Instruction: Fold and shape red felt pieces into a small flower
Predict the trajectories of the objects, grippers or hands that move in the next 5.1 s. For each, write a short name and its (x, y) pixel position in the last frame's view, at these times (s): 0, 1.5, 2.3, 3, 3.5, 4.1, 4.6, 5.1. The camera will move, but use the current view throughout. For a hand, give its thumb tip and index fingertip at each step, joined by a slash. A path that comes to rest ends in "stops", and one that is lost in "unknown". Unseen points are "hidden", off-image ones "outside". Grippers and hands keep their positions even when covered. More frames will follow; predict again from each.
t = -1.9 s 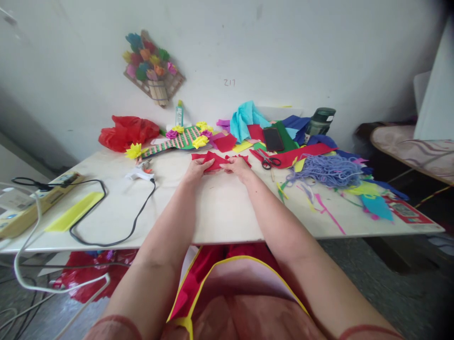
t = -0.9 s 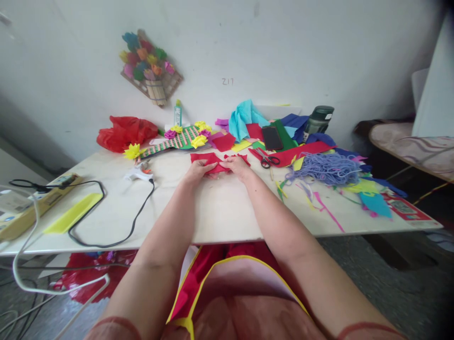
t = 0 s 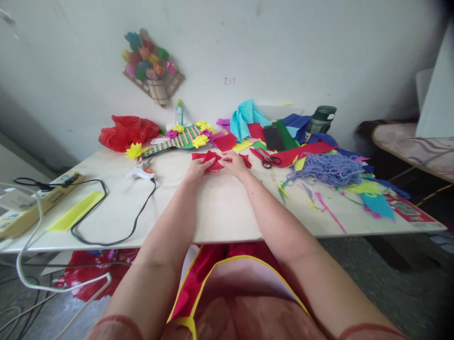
left hand: (216, 159)/(217, 162) (220, 161)/(219, 166) (219, 161)/(213, 168) (205, 149)/(213, 163) (217, 163)/(212, 169) stops

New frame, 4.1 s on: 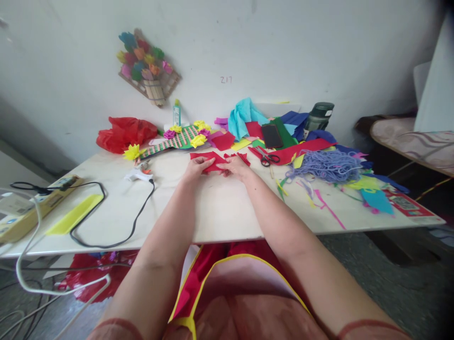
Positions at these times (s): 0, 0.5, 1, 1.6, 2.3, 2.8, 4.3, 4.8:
right hand: (215, 165)/(219, 166) (219, 157)/(223, 165) (217, 167)/(223, 166) (216, 164)/(219, 164) (217, 164)/(222, 164) (218, 164)/(220, 162) (218, 161)/(217, 157) (225, 149)/(220, 158)

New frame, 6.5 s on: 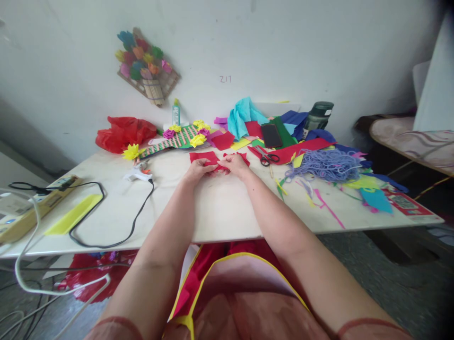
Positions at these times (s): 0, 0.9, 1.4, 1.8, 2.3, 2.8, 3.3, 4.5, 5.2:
left hand: (219, 166)/(215, 167) (220, 170)/(218, 173) (221, 172)/(218, 174) (222, 174)/(218, 175) (221, 170)/(218, 174) (219, 167)/(215, 170) (217, 165)/(216, 165) (212, 164)/(214, 159) (207, 161)/(214, 161)

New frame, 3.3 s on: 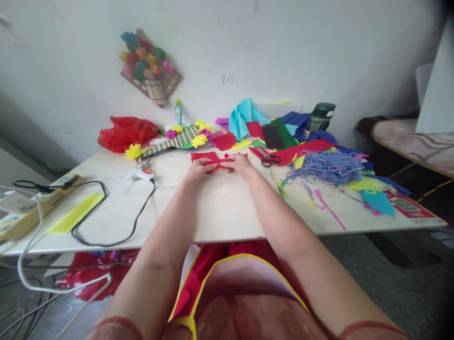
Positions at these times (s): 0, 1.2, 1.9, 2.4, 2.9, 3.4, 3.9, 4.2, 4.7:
left hand: (218, 165)/(217, 165) (214, 165)/(216, 160) (209, 161)/(216, 161) (212, 167)/(216, 161) (221, 165)/(213, 172) (218, 163)/(208, 172) (218, 162)/(210, 171) (219, 163)/(214, 169) (220, 163)/(215, 169)
right hand: (219, 164)/(222, 163) (223, 163)/(221, 159) (224, 158)/(224, 160) (223, 161)/(224, 158) (218, 165)/(219, 164) (225, 155)/(226, 156) (218, 158)/(221, 163) (220, 158)/(224, 164) (223, 155)/(224, 162)

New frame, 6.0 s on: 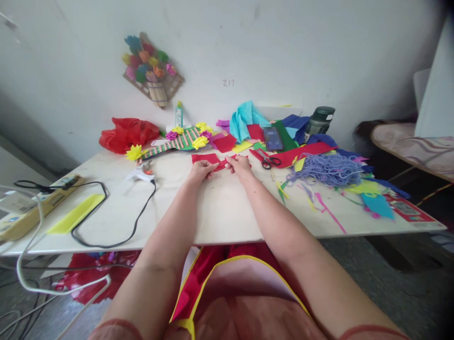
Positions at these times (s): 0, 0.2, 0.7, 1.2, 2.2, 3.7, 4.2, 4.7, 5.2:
red felt piece: (221, 166) (220, 166) (220, 167) (222, 164) (226, 152) (236, 146) (236, 146) (238, 147) (232, 150)
left hand: (219, 164)/(211, 170) (218, 162)/(210, 169) (221, 165)/(216, 171) (224, 164)/(219, 170) (232, 146)/(227, 152) (234, 148)/(232, 153) (235, 148)/(233, 153) (235, 148)/(232, 154) (232, 149)/(225, 156)
right hand: (227, 157)/(229, 163) (226, 156)/(230, 163) (221, 159)/(226, 167) (224, 158)/(227, 166) (275, 147)/(274, 140) (279, 148)/(280, 144) (277, 146)/(280, 142) (241, 134)/(241, 143) (233, 145)/(236, 150)

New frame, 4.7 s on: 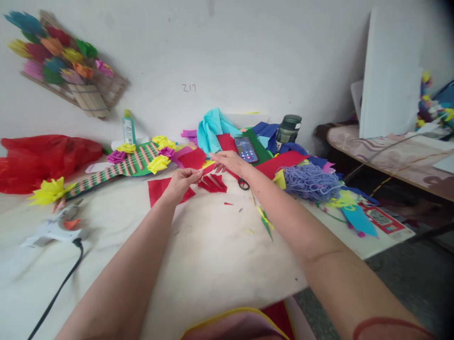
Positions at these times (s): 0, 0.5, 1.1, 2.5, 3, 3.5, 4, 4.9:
red felt piece: (207, 170) (201, 174) (202, 178) (204, 171) (204, 170) (202, 171) (215, 162) (220, 174)
left hand: (204, 173)/(201, 179) (200, 174)/(193, 182) (201, 176)/(197, 183) (202, 168)/(197, 171) (200, 165)/(195, 168) (200, 166)/(194, 169) (191, 162)/(189, 166) (177, 169)/(174, 169)
right hand: (209, 154)/(212, 163) (202, 167)/(206, 172) (206, 173)/(215, 179) (209, 170)/(212, 176) (212, 172)/(214, 176) (213, 175)/(210, 174) (221, 169)/(217, 165) (221, 168)/(221, 170)

